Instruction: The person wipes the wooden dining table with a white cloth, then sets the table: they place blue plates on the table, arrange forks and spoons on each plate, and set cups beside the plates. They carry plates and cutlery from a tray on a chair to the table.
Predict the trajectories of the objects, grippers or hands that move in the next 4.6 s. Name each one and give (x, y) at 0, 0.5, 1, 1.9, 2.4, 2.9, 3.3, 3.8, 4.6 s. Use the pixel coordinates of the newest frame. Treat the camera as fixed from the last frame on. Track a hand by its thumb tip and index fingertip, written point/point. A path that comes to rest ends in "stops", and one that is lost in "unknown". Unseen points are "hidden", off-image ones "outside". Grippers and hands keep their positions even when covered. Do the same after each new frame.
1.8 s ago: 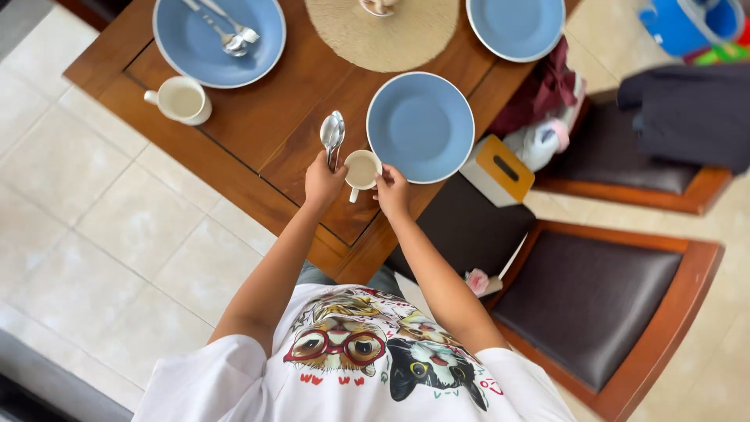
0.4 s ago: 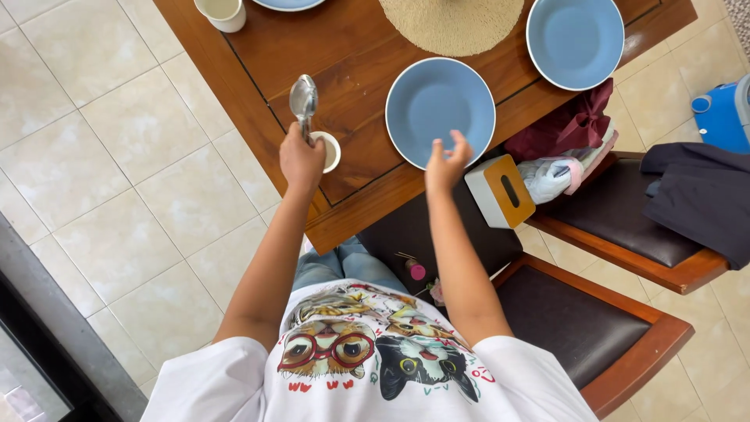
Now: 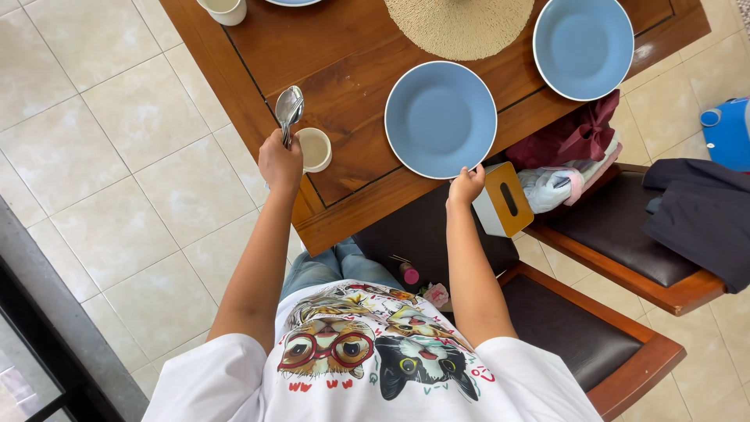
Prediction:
blue plate: (441, 120) (438, 118) (402, 112) (392, 118) stops
metal fork: hidden hidden hidden hidden (389, 154) (382, 133) (380, 125) stops
metal spoon: (288, 120) (286, 103) (278, 94) (363, 122) (381, 141) (356, 135) (354, 142) (357, 143) (380, 163)
metal fork: hidden hidden hidden hidden hidden hidden hidden (362, 148) (386, 162)
left hand: (295, 136)/(290, 144) (291, 115)/(287, 123) (288, 108)/(284, 116) (370, 135)/(376, 137) (387, 151)/(390, 152) (360, 142)/(371, 146) (354, 151)/(366, 152) (362, 150)/(370, 155) (385, 157)/(391, 161)
right hand: (467, 168)/(478, 162) (463, 166)/(479, 158) (438, 154)/(452, 143) (416, 149)/(421, 144) (396, 142)/(391, 143) (384, 131)/(382, 132) (379, 126)/(379, 125) (382, 128)/(383, 127) (400, 114)/(395, 115)

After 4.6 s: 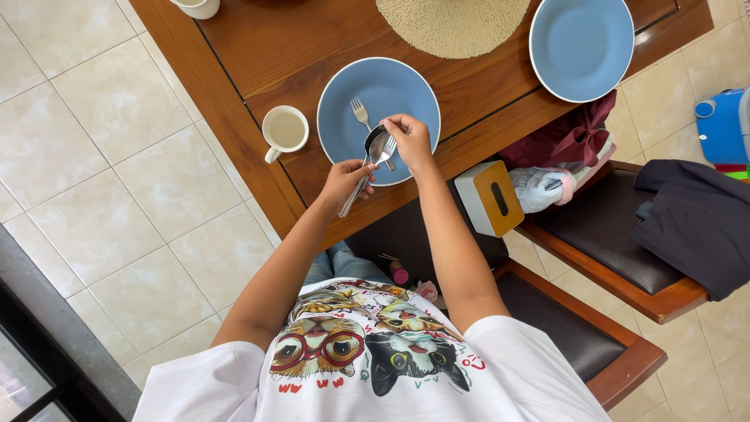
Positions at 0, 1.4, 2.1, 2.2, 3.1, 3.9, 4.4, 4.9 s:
metal spoon: (375, 145) (385, 125) (381, 114) (380, 114) (384, 112) (384, 112) (384, 112) hidden
metal spoon: (366, 171) (346, 169) (349, 167) (348, 168) (375, 232) outside outside outside
metal fork: (371, 170) (348, 171) (354, 168) (352, 169) (381, 233) outside outside outside
left hand: (371, 164)/(377, 168) (347, 172)/(353, 174) (350, 171)/(357, 172) (348, 172)/(355, 172) (378, 243)/(380, 239) outside outside outside
right hand: (386, 119)/(381, 120) (368, 88)/(367, 84) (388, 128)/(388, 123) (387, 126)/(387, 121) (375, 252)/(369, 249) outside outside outside

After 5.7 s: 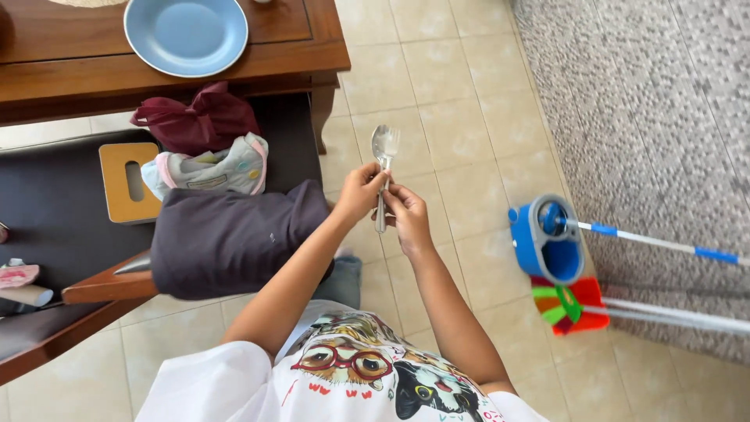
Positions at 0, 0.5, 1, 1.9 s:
metal spoon: (381, 166) (364, 78) (322, 32) (201, 56)
metal fork: (388, 168) (371, 77) (328, 30) (222, 37)
left hand: (387, 169)/(388, 180) (370, 81)/(375, 91) (331, 33)/(339, 39) (206, 55)/(214, 54)
right hand: (389, 190)/(380, 189) (375, 96)/(369, 99) (341, 42)/(337, 48) (230, 47)/(233, 53)

